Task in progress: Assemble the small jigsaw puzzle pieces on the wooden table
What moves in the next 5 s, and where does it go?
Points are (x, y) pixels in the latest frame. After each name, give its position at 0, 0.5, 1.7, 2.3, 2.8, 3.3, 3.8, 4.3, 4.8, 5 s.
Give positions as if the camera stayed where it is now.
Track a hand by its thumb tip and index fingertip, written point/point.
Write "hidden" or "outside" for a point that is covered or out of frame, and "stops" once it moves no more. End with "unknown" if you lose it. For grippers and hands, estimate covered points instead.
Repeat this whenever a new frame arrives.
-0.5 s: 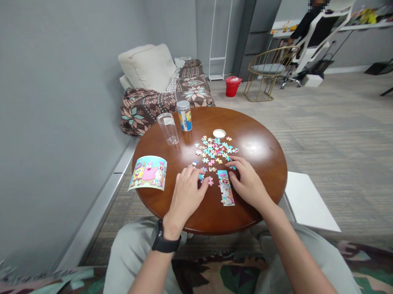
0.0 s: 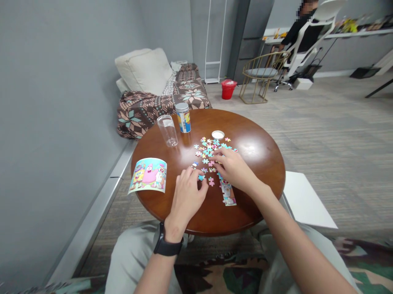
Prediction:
pale pink puzzle piece: (211, 163) (210, 164) (213, 164) (218, 179) (218, 182) (217, 185) (216, 185) (214, 187) stops
left hand: (202, 179)/(203, 179) (202, 180)/(204, 179) (204, 181)/(204, 181) (207, 181)/(208, 182) (215, 188)/(218, 188) (216, 189)/(217, 192) (216, 189)/(217, 183) (217, 191)/(215, 189) stops
right hand: (216, 163)/(211, 164) (214, 162)/(212, 164) (217, 165)/(216, 167) (218, 176)/(218, 178) (218, 179)/(217, 180) (221, 176)/(218, 178) stops

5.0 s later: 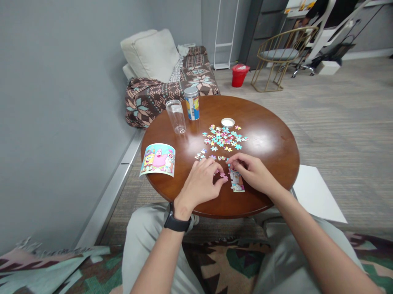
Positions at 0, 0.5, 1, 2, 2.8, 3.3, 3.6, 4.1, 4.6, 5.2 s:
pale pink puzzle piece: (222, 174) (224, 178) (214, 173) (197, 164) hidden hidden hidden hidden hidden hidden
left hand: (224, 179)/(222, 177) (225, 180)/(223, 179) (225, 175)/(223, 178) (194, 164)/(193, 171) (200, 169)/(202, 166) (199, 169)/(198, 161) (203, 168)/(203, 156) stops
right hand: (232, 165)/(228, 166) (233, 163)/(228, 166) (236, 162)/(230, 165) (247, 155)/(241, 149) (244, 158)/(236, 152) (241, 156)/(237, 148) (233, 159)/(229, 149) (238, 156)/(235, 149) (231, 159)/(225, 151) (229, 139)/(224, 137)

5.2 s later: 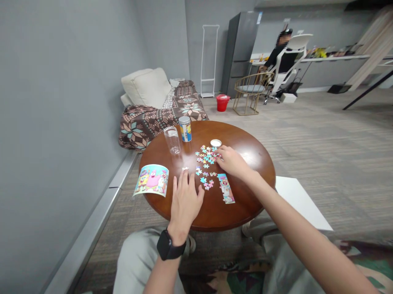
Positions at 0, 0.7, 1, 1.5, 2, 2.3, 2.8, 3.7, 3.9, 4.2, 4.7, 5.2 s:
bright pink puzzle piece: hidden (214, 153) (213, 154) (215, 159) (216, 168) (217, 175) (219, 190) (215, 196) stops
left hand: (197, 186)/(195, 175) (198, 187)/(194, 174) (198, 187)/(195, 175) (198, 187)/(196, 178) (198, 187)/(196, 179) (197, 186)/(198, 180) (207, 195)/(213, 195) (203, 199)/(215, 194) stops
right hand: (218, 158)/(213, 156) (216, 156)/(213, 156) (214, 156)/(213, 157) (219, 160)/(214, 162) (214, 160)/(213, 160) (215, 156)/(213, 161) (220, 188)/(219, 189) (218, 195)/(215, 197) (217, 194)/(215, 196) (217, 195)/(216, 199) (215, 198)/(215, 198) (214, 198)/(217, 199)

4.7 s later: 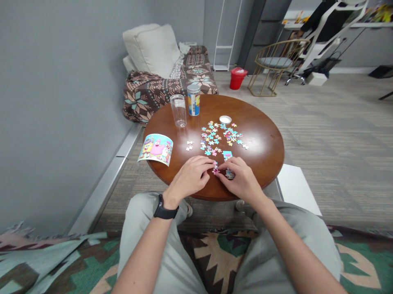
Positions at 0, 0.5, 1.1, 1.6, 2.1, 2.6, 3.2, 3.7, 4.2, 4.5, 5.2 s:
right hand: (217, 172)/(218, 172) (216, 171)/(219, 173) (215, 174)/(218, 172) (218, 173)/(218, 172) (221, 171)/(217, 171) (223, 171)/(218, 171) (220, 172)/(217, 173) (219, 174)/(219, 183) (235, 161)/(228, 168) (245, 156)/(236, 163) (248, 156)/(237, 165)

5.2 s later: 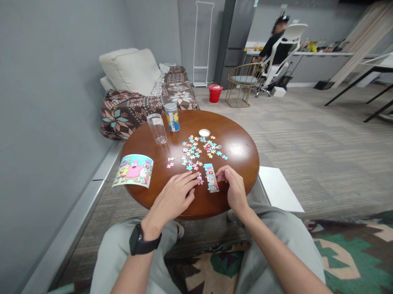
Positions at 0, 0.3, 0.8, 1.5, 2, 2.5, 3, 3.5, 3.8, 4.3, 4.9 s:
right hand: (225, 169)/(217, 178) (225, 169)/(217, 179) (224, 170)/(215, 179) (222, 170)/(215, 180) (222, 170)/(215, 181) (222, 171)/(214, 181) (221, 171)/(214, 181) (198, 168)/(193, 168) (198, 168)/(195, 170) (196, 167)/(194, 165) (195, 168)/(197, 168)

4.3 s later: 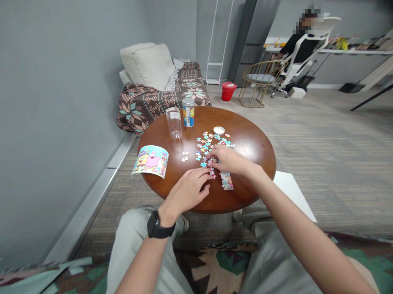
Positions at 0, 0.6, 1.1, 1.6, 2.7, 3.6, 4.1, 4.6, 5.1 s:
pink puzzle piece: (211, 162) (211, 164) (218, 175) stops
right hand: (210, 163)/(208, 161) (209, 164)/(211, 164) (218, 171)/(218, 172) (218, 171)/(217, 171) (229, 174)/(217, 178) (230, 172)/(218, 171) (228, 176)/(220, 181) (231, 170)/(221, 173) (235, 166)/(227, 169)

